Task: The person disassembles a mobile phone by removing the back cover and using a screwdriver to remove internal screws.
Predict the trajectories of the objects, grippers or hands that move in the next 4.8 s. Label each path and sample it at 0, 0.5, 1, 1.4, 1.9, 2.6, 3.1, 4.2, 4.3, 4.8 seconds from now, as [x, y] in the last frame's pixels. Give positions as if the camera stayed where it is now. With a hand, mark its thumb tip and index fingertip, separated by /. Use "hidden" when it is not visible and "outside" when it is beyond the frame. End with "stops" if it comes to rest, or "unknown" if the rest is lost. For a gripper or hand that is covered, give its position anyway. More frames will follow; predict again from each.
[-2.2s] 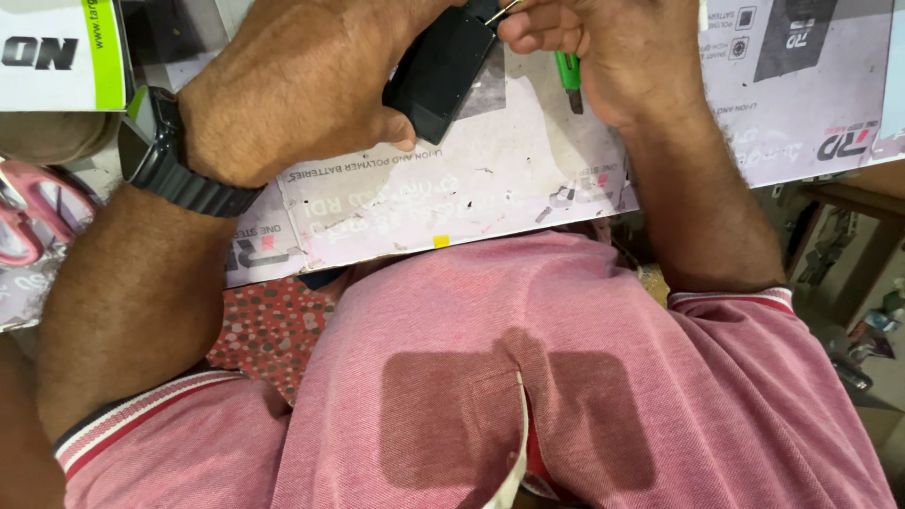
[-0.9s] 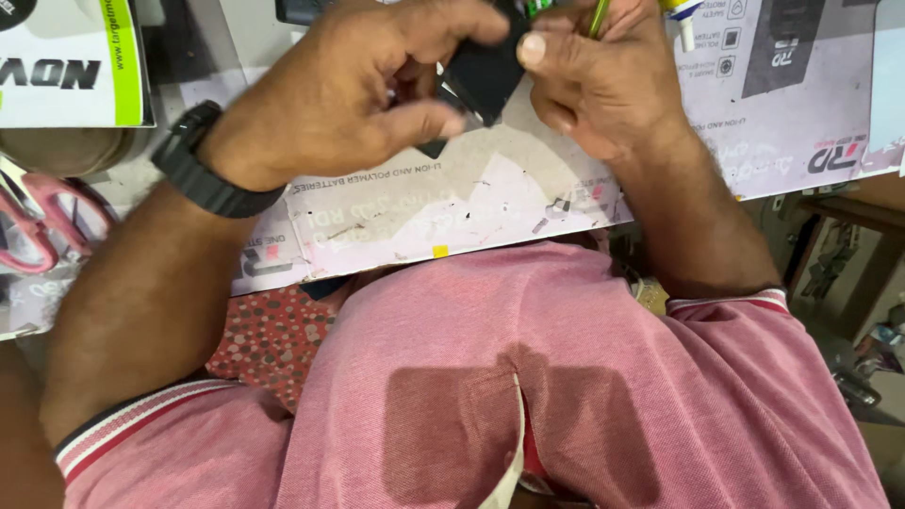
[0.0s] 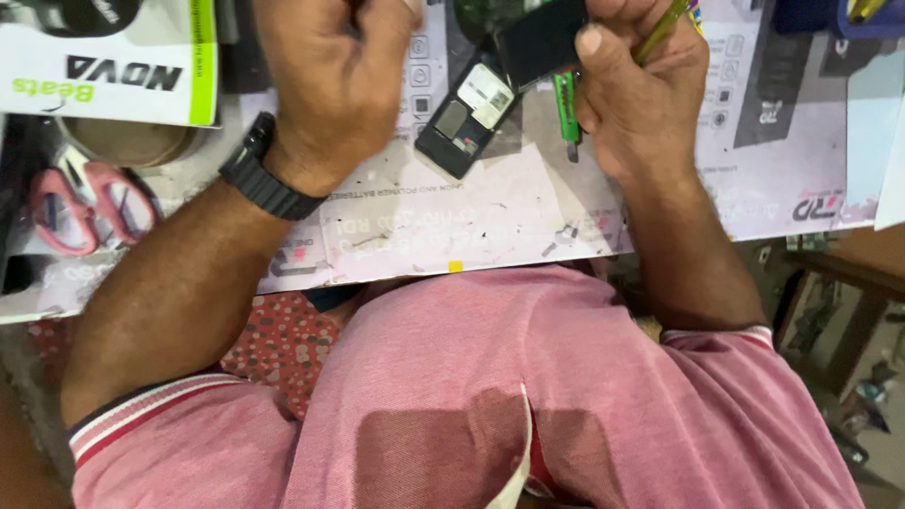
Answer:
black phone body with white label: [471, 113] [471, 113] [477, 101] [482, 90] [484, 99] [486, 111] [490, 112] [477, 120] [476, 121] [484, 123]
green precision screwdriver: [660, 31] [640, 46] [620, 62] [604, 75] [641, 61] [612, 80] [644, 76] [574, 75] [589, 79] hidden
flat black rectangular battery: [542, 40] [376, 46] hidden hidden hidden hidden hidden hidden hidden hidden
left hand: outside/[409, 28] outside/[303, 33] [473, 77]/[449, 46] [487, 136]/[462, 51] [479, 140]/[464, 64] [479, 108]/[461, 79] [480, 114]/[465, 82] [458, 107]/[441, 82] [455, 108]/[438, 85] [465, 109]/[439, 93]

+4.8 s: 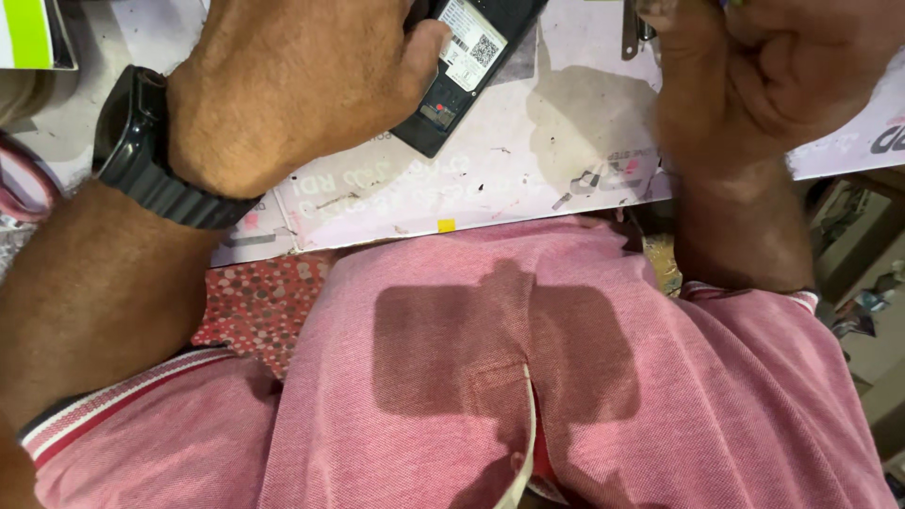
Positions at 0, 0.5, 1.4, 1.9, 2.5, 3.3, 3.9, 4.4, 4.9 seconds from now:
green precision screwdriver: hidden hidden outside outside [620, 1] [616, 5] [595, 7] outside [604, 8]
left hand: [437, 41]/[401, 15] [433, 40]/[411, 7] [437, 41]/outside [436, 43]/[410, 5] [430, 41]/outside [427, 41]/[405, 4] stops

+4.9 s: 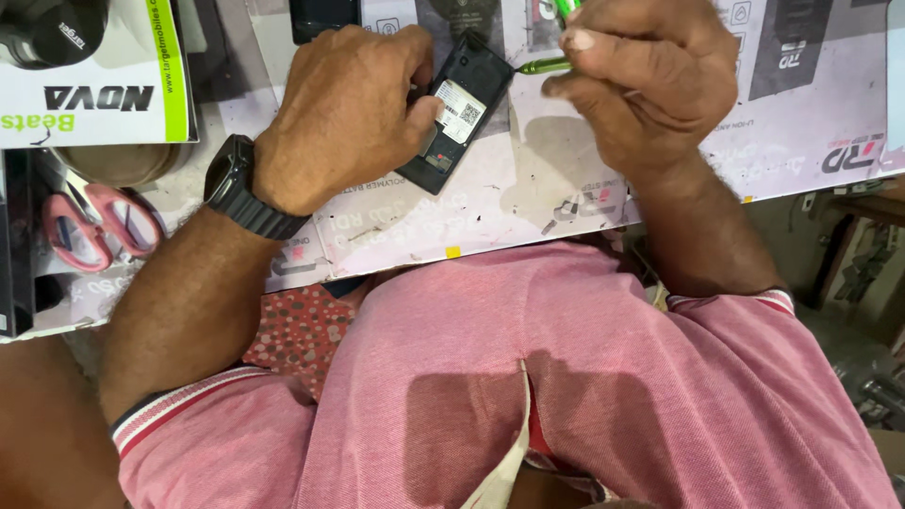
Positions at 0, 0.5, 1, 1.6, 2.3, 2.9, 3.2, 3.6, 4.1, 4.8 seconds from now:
black phone body with white label: [452, 116] [454, 117] [458, 112] [455, 116] [454, 112] [453, 113] [453, 114] [452, 119] [448, 122] [460, 133]
green precision screwdriver: [552, 65] [556, 60] [557, 58] [554, 60] [552, 51] [547, 56] [547, 59] [547, 63] [555, 65] [554, 97]
left hand: [430, 103]/[414, 81] [430, 103]/[415, 77] [432, 100]/[417, 76] [432, 103]/[414, 79] [433, 102]/[415, 83] [432, 102]/[414, 80] [431, 105]/[412, 82] [430, 106]/[410, 88] [427, 106]/[411, 86] [439, 119]/[417, 107]
right hand: [550, 79]/[577, 50] [566, 76]/[598, 34] [554, 82]/[586, 47] [556, 66]/[594, 39] [565, 48]/[579, 33] [561, 72]/[581, 45] [568, 67]/[584, 40] [555, 69]/[578, 43] [568, 70]/[584, 47] [533, 134]/[570, 106]

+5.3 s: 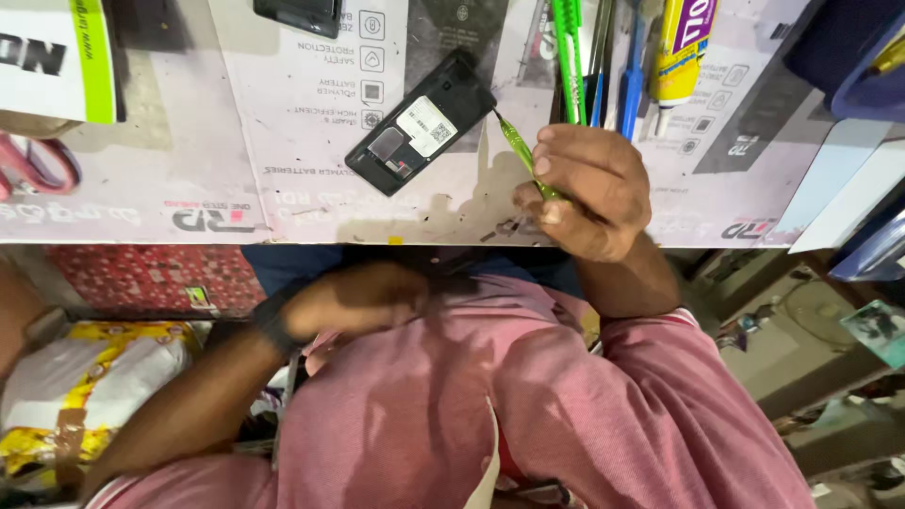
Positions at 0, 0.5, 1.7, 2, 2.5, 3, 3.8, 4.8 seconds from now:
black phone body with white label: [420, 127] [420, 127] [412, 135] [407, 141] [418, 138] [412, 129] [414, 129] [421, 135]
green precision screwdriver: [526, 156] [542, 192] [497, 161] [487, 172] [502, 147] [492, 156] [505, 139] [514, 149]
left hand: [420, 313]/[417, 317] [426, 255]/[424, 260] [427, 161]/[414, 50] [423, 165]/[418, 46] [436, 176]/[407, 78] [426, 168]/[413, 60] [425, 173]/[409, 69] [431, 178]/[416, 87]
right hand: [503, 188]/[535, 205] [527, 206]/[566, 237] [479, 142]/[522, 172] [466, 176]/[506, 191] [480, 168]/[526, 146] [471, 166]/[515, 180] [535, 124]/[556, 150] [532, 145]/[550, 152]

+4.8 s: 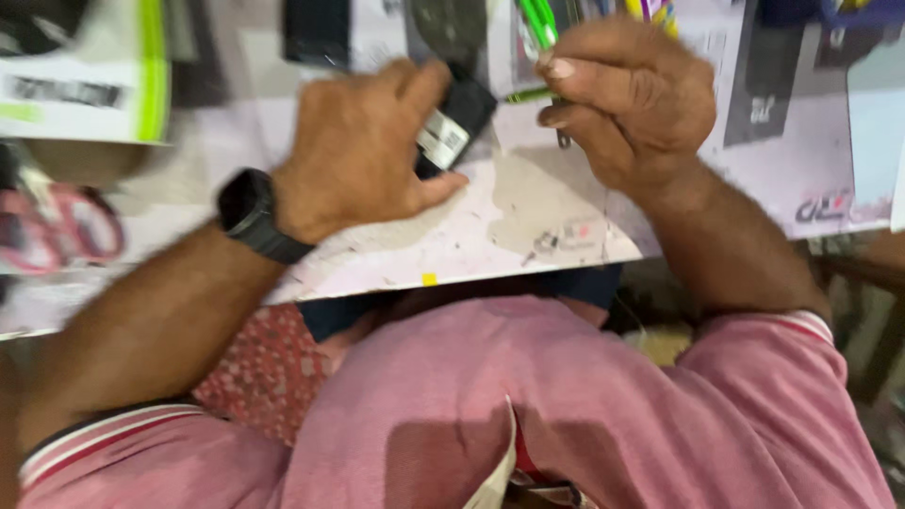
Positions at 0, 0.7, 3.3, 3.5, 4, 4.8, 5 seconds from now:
black phone body with white label: [447, 133] [451, 133] [440, 150] [440, 150] [440, 150] [458, 115] [454, 116]
green precision screwdriver: [532, 95] [528, 99] [519, 115] [518, 114] [518, 111] [511, 87] [521, 88]
dark phone back cover: [317, 40] [317, 40] [359, 74] [345, 90] [359, 118] [326, 57] [326, 57]
left hand: [460, 185]/[439, 91] [466, 185]/[438, 90] [372, 82]/[329, 67] [362, 103]/[322, 80] [390, 143]/[358, 102] [458, 185]/[459, 108] [461, 186]/[463, 107]
right hand: [549, 99]/[565, 76] [547, 118]/[565, 83] [519, 109]/[537, 95] [526, 102]/[536, 91] [529, 104]/[539, 86] [505, 109]/[526, 67] [516, 123]/[548, 79]

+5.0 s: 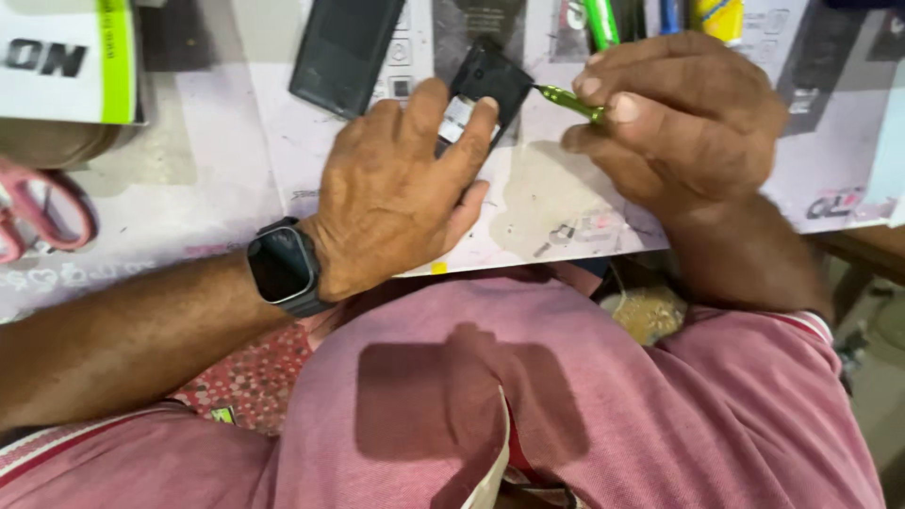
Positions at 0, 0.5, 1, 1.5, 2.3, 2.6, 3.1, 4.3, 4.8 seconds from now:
black phone body with white label: [475, 110] [478, 115] [464, 122] [463, 126] [472, 134] [470, 127] [476, 128] [466, 139] [468, 145]
green precision screwdriver: [573, 102] [583, 87] [558, 97] [572, 91] [588, 116] [594, 101] [591, 111] [579, 110] [594, 109]
left hand: [478, 187]/[490, 105] [477, 196]/[491, 105] [473, 203]/[482, 108] [466, 195]/[482, 111] [483, 206]/[495, 119] [477, 205]/[491, 115] [483, 207]/[493, 111] [473, 210]/[481, 122] [474, 214]/[482, 123]
right hand: [558, 135]/[613, 101] [601, 126]/[635, 76] [596, 80]/[593, 77] [607, 92]/[622, 80] [594, 119]/[624, 91] [603, 99]/[632, 73] [604, 102]/[631, 84] [606, 98]/[624, 79] [596, 108]/[617, 90]

